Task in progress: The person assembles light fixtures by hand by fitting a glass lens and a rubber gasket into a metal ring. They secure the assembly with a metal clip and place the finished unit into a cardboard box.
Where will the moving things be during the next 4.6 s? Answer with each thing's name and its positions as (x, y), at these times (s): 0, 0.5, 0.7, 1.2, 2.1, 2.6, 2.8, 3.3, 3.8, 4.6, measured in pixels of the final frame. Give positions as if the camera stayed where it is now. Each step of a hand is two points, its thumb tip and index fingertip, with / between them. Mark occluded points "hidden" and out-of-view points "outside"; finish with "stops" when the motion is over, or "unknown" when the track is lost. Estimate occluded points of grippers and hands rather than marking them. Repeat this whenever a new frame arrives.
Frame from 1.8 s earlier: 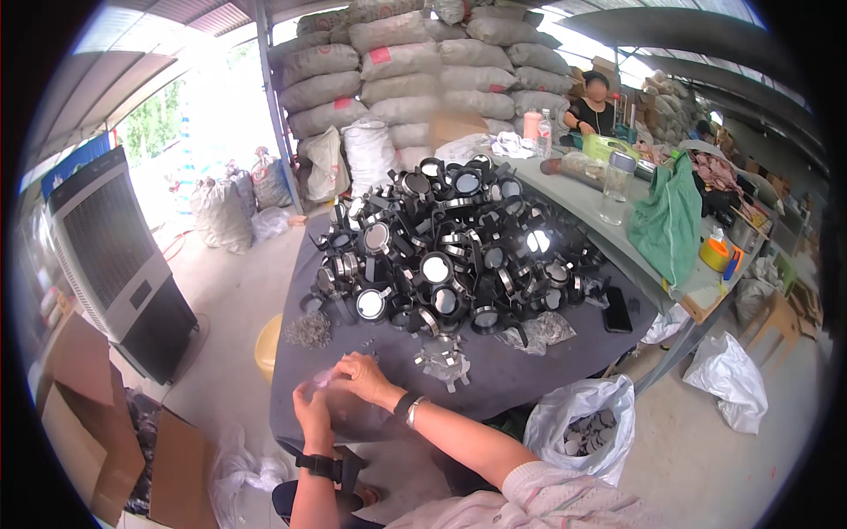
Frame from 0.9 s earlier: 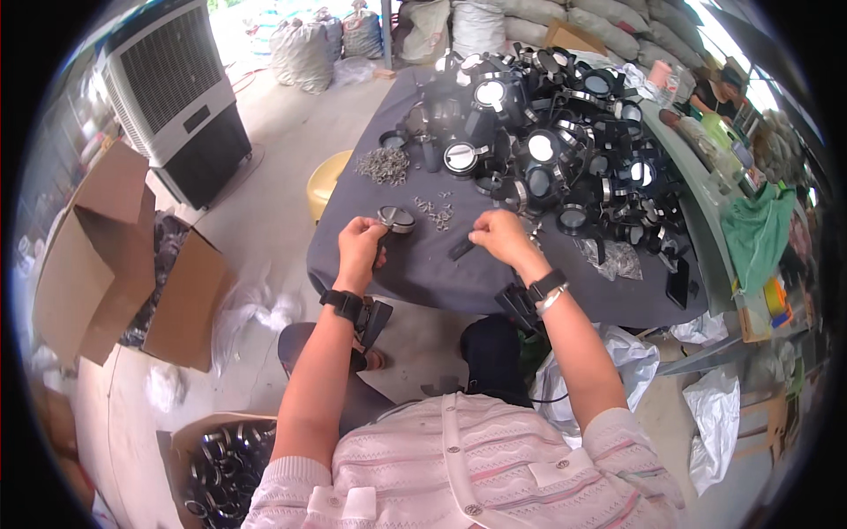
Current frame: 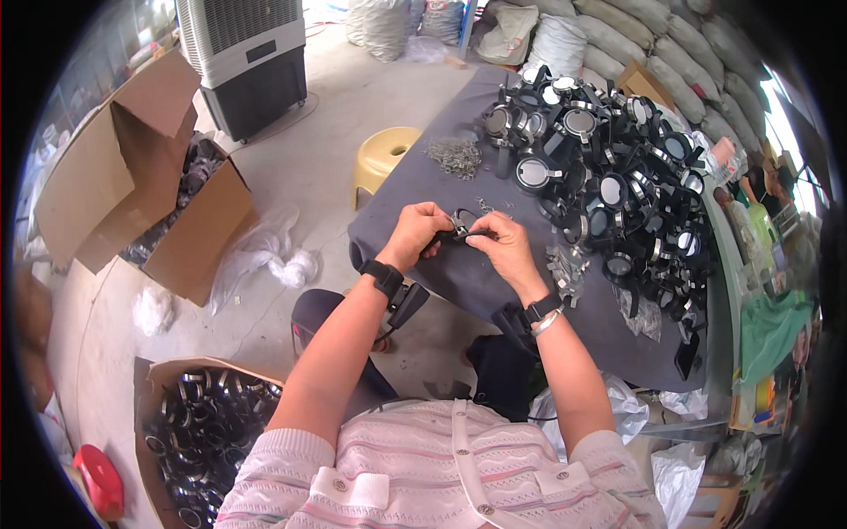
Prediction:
black and steel ring assembly with handle: (461, 225) (464, 227) (458, 228) (456, 227) (489, 194) (640, 136) hidden hidden hidden hidden
small flat black tool: (472, 235) (469, 222) (463, 220) (450, 209) (590, 290) stops
left hand: (452, 224)/(446, 225) (450, 229)/(446, 230) (451, 237)/(442, 228) (443, 230)/(433, 226) (472, 184)/(468, 191) (649, 138)/(640, 140) (638, 160)/(626, 145) (345, 189)/(353, 186) (220, 283)/(214, 272) (270, 292)/(267, 278)
right hand: (471, 242)/(474, 232) (465, 231)/(468, 221) (461, 228)/(464, 219) (447, 222)/(448, 211) (582, 286)/(585, 291) (580, 289)/(586, 295) (582, 292)/(588, 297) (581, 288)/(589, 284) stops

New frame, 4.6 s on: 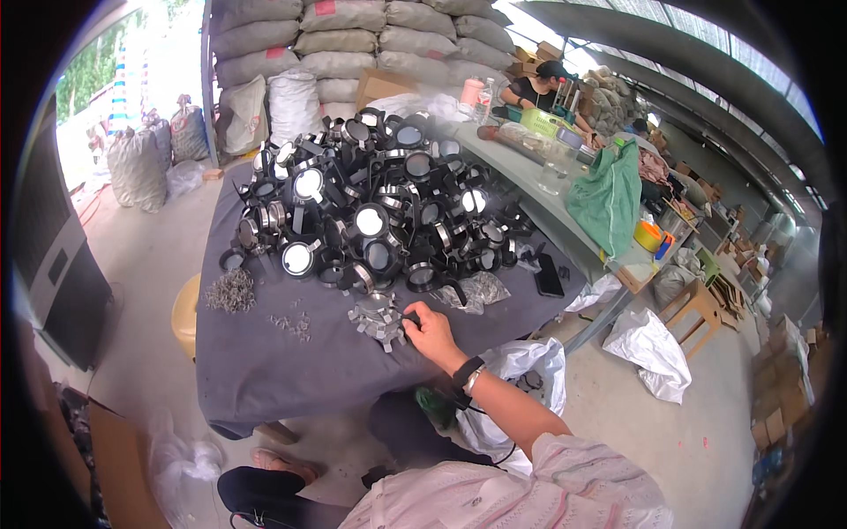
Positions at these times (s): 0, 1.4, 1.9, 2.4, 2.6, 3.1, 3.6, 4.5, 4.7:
black and steel ring assembly with handle: hidden hidden outside outside (210, 488) (261, 368) (246, 346) (258, 338) (262, 340)
small flat black tool: (410, 319) (407, 322) (428, 291) (422, 302) (419, 308) (410, 325) stops
round shiny metal disc with tab: hidden hidden hidden hidden hidden hidden hidden (378, 324) (354, 335)
left hand: (204, 496)/(192, 486) (264, 499)/(255, 486) outside outside/(177, 526) (202, 473)/(203, 464) (244, 369)/(241, 349) (259, 357)/(241, 338) (268, 354)/(248, 337) (273, 353)/(249, 335)
right hand: (406, 322)/(409, 313) (402, 326)/(406, 317) (424, 298)/(426, 280) (420, 301)/(429, 282) (373, 336)/(366, 322) (305, 405)/(315, 396) (307, 358)/(305, 348) (381, 318)/(385, 315) (361, 350)/(362, 349)

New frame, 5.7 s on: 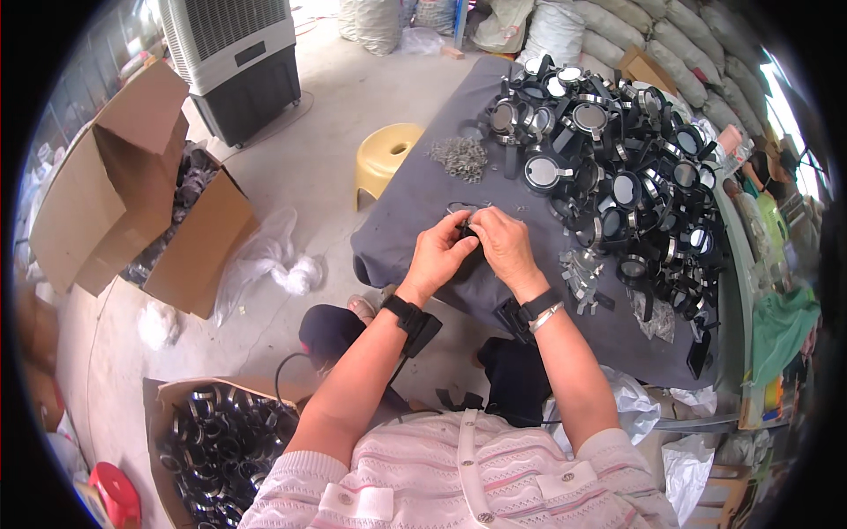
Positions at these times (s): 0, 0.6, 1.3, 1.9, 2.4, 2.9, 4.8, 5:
black and steel ring assembly with handle: (462, 220) (463, 219) (464, 218) (468, 217) (460, 219) (440, 221) (456, 215) (454, 216)
round shiny metal disc with tab: (463, 213) (463, 215) (466, 214) (467, 212) (458, 212) (440, 216) (458, 211) (457, 212)
left hand: (472, 242)/(467, 212) (468, 239)/(466, 217) (457, 226)/(464, 216) (458, 221)/(464, 216) (457, 223)/(462, 217) (443, 236)/(446, 222) (446, 224)/(452, 215) (445, 224)/(451, 217)
right hand: (475, 224)/(480, 223) (524, 204)/(534, 204) (532, 204)/(533, 205) (492, 223)/(495, 222) (472, 228)/(476, 227) (457, 234)/(455, 230) (611, 292)/(611, 290) (610, 293)/(609, 292)

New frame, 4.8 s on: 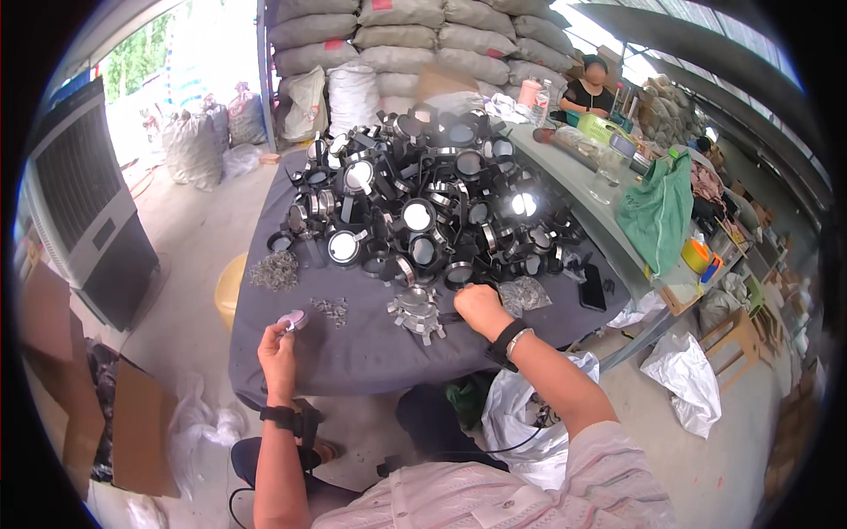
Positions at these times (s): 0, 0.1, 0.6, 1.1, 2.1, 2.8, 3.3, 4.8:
black and steel ring assembly with handle: (292, 323) (292, 324) (292, 321) (299, 323) (300, 321) (292, 320) (289, 324) (306, 337)
small flat black tool: (449, 317) (449, 317) (449, 317) (449, 317) (449, 317) (447, 319) (446, 321) (286, 333)
round shiny metal disc with tab: (292, 319) (292, 320) (292, 318) (299, 320) (299, 318) (292, 317) (289, 320) (309, 335)
left hand: (288, 334)/(290, 325) (288, 334)/(290, 326) (289, 334)/(291, 325) (294, 331)/(295, 323) (293, 331)/(295, 323) (285, 330)/(288, 318) (275, 332)/(276, 323) (303, 345)/(293, 344)
right hand: (466, 304)/(466, 302) (467, 305)/(466, 305) (436, 295)/(438, 290) (324, 334)/(320, 332) (302, 326)/(305, 313) (383, 321)/(385, 312) (450, 321)/(448, 314) (305, 335)/(303, 329)

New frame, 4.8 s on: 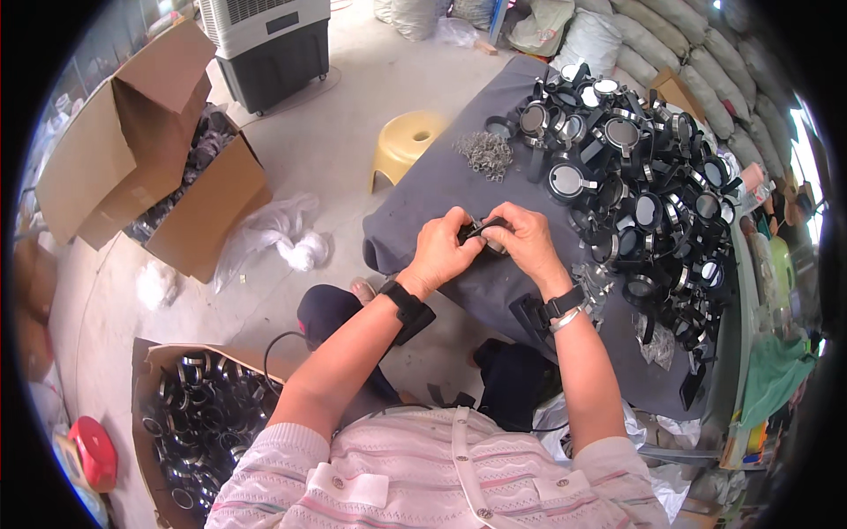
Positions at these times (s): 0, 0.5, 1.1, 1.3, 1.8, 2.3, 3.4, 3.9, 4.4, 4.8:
black and steel ring assembly with handle: (487, 235) (485, 234) (482, 235) (489, 232) (477, 245) (469, 231) (732, 182) hidden hidden hidden
small flat black tool: (491, 224) (481, 212) (621, 294) (583, 284) (484, 226) (468, 205) (613, 318) (616, 321) (605, 318) (608, 322)
round shiny metal disc with tab: (492, 235) (489, 233) (486, 231) (492, 228) hidden hidden (733, 182) hidden hidden hidden
left hand: (479, 240)/(466, 231) (476, 235)/(459, 230) (466, 230)/(453, 226) (468, 221)/(459, 222) (468, 233)/(471, 225) (457, 225)/(447, 224) (735, 197)/(717, 182) (539, 167)/(537, 158) (223, 276)/(225, 265) (240, 317)/(244, 308)
right hand: (489, 233)/(491, 225) (475, 225)/(477, 215) (613, 292)/(616, 296) (576, 282)/(581, 282) (477, 232)/(481, 222) (459, 221)/(465, 207) (607, 313)/(612, 318) stops

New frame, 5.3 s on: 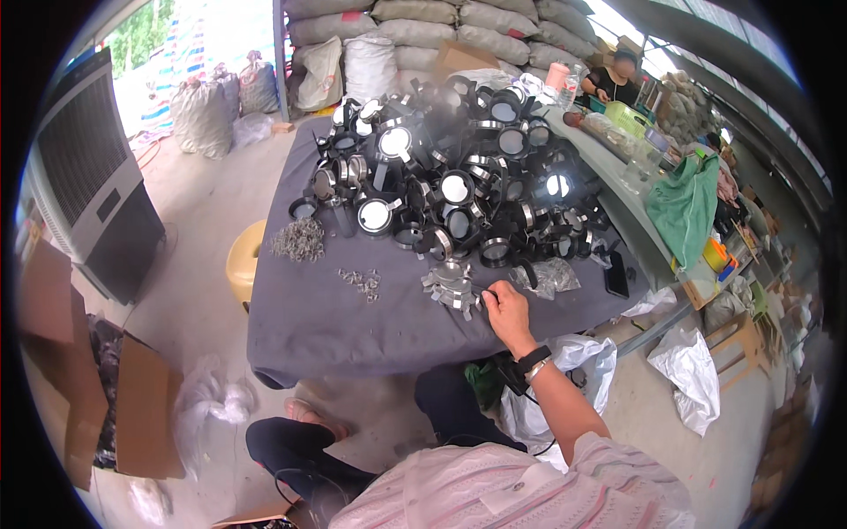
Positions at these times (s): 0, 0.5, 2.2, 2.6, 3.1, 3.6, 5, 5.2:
black and steel ring assembly with handle: hidden hidden (297, 308) (321, 297) stops
left hand: (270, 500)/(270, 493) (289, 516)/(290, 512) (265, 314)/(279, 308) (323, 314)/(302, 291) (325, 316)/(315, 294) (327, 309)/(317, 286) (334, 313)/(312, 285) (335, 315)/(307, 283)
right hand: (486, 293)/(492, 293) (485, 293)/(491, 292) (337, 352)/(342, 356) (331, 338)/(337, 333) (350, 284)/(350, 272) (480, 272)/(478, 266) (402, 311)/(403, 308) (357, 283)/(360, 278)

